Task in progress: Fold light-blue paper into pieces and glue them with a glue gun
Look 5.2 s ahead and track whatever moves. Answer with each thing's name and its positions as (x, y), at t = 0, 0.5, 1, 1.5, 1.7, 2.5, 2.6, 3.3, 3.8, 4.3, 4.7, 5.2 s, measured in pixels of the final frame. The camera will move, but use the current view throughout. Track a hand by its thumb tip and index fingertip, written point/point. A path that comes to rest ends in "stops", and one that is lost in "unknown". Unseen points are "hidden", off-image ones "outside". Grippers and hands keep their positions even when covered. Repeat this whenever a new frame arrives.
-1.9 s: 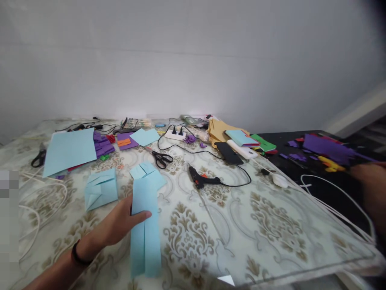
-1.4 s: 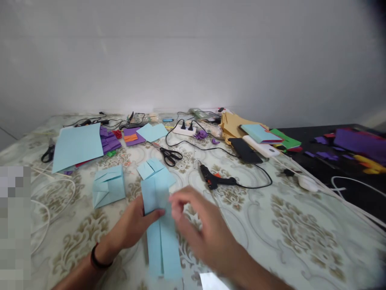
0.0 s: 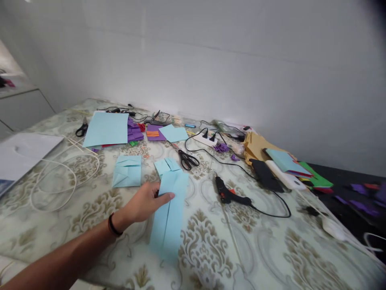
folded light-blue paper: (169, 213) (169, 213) (171, 217) (175, 225) (174, 228) (180, 238) (178, 231) (168, 226) (168, 226) (168, 226) stops
left hand: (174, 195)/(170, 204) (174, 197)/(167, 206) (176, 198)/(171, 200) (179, 202)/(178, 201) (178, 201)/(177, 201) (172, 198)/(183, 204) (171, 195)/(181, 202) (180, 210)/(168, 215) (180, 214)/(160, 214) (179, 215)/(162, 217) (179, 217)/(162, 217) (179, 210)/(159, 213)

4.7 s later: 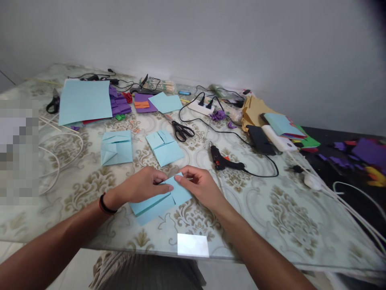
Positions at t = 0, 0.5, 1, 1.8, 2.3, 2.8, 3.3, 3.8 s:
folded light-blue paper: (162, 200) (161, 199) (162, 200) (157, 191) (159, 188) (160, 188) (160, 189) (159, 193)
left hand: (173, 187)/(156, 189) (173, 181)/(153, 186) (172, 182)/(152, 186) (171, 181)/(165, 187) (170, 179)/(164, 184) unknown
right hand: (173, 178)/(179, 181) (174, 176)/(177, 179) (177, 173)/(180, 180) (176, 175)/(176, 181) (176, 175)/(176, 177) (175, 179)/(175, 179) (180, 171)/(179, 179) (178, 172)/(176, 177)

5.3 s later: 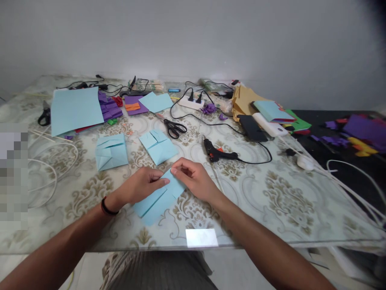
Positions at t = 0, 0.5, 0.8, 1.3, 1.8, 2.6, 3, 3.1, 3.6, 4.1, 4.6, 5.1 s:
folded light-blue paper: (159, 197) (156, 198) (158, 203) (155, 198) (152, 199) (171, 198) (176, 200) (178, 202) (173, 199) (171, 198) (172, 204) (177, 199)
left hand: (168, 179)/(151, 185) (167, 179)/(150, 183) (167, 177)/(153, 185) (164, 172)/(150, 182) (165, 175)/(165, 178) (167, 174)/(164, 179) (170, 177)/(158, 186) (170, 179)/(156, 189) (163, 171)/(158, 183) (162, 168)/(158, 178) (166, 174)/(164, 178) (162, 176)/(159, 180)
right hand: (171, 170)/(172, 174) (169, 171)/(170, 173) (169, 175)/(170, 177) (173, 175)/(174, 176) (172, 177)/(172, 177) (174, 167)/(175, 170) (169, 173)/(172, 174) (168, 176)/(171, 176) (169, 182)/(175, 181) (166, 176)/(170, 177) (167, 173)/(169, 176) (171, 172)/(173, 175)

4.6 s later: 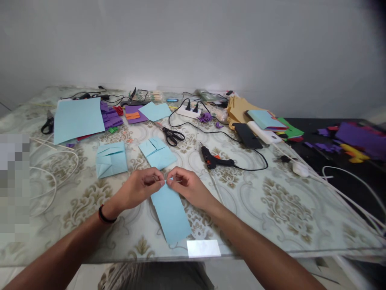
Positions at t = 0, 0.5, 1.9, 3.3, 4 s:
folded light-blue paper: (170, 212) (175, 206) (149, 211) (153, 215) (150, 200)
left hand: (165, 182)/(163, 186) (161, 183)/(158, 187) (163, 185)/(162, 186) (166, 190)/(153, 195) (155, 170)/(153, 182)
right hand: (166, 180)/(168, 183) (169, 180)/(171, 182) (166, 188)/(168, 189) (167, 186)/(169, 187) (173, 184)/(175, 183)

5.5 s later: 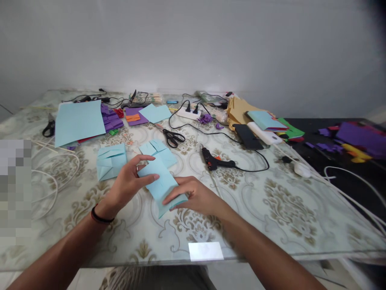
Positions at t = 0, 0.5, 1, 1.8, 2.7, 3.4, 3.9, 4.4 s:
folded light-blue paper: (162, 185) (164, 190) (166, 193) (165, 195) (165, 198) (163, 196) (161, 193) (161, 189)
left hand: (160, 175)/(154, 161) (162, 185)/(164, 174) (166, 188)/(166, 188) (165, 182)/(163, 190) (165, 187)/(160, 196) (165, 188)/(146, 191) (163, 187)/(151, 192) (162, 178)/(146, 187)
right hand: (168, 210)/(163, 205) (167, 196)/(175, 186) (166, 195)/(165, 177) (170, 179)/(181, 189) (167, 181)/(171, 188) (167, 183)/(173, 190) (168, 182)/(172, 189) (170, 178)/(172, 183)

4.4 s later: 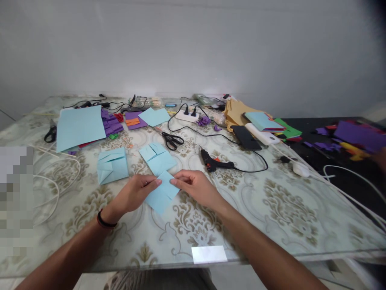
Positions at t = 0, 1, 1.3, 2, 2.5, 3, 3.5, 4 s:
folded light-blue paper: (162, 193) (163, 206) (155, 195) (156, 203) (156, 195) (170, 206) (172, 212) (165, 197)
left hand: (162, 181)/(146, 191) (164, 185)/(160, 194) (154, 174)/(150, 184) (162, 183)/(161, 188) (157, 175)/(154, 181) (168, 189)/(166, 193) (165, 191)/(164, 201) (159, 181)/(159, 190)
right hand: (170, 181)/(172, 186) (166, 189)/(169, 190) (173, 180)/(176, 183) (172, 192)/(172, 191) (172, 181)/(174, 183) (168, 187)/(171, 188) (170, 197)/(170, 194) (169, 190)/(171, 190)

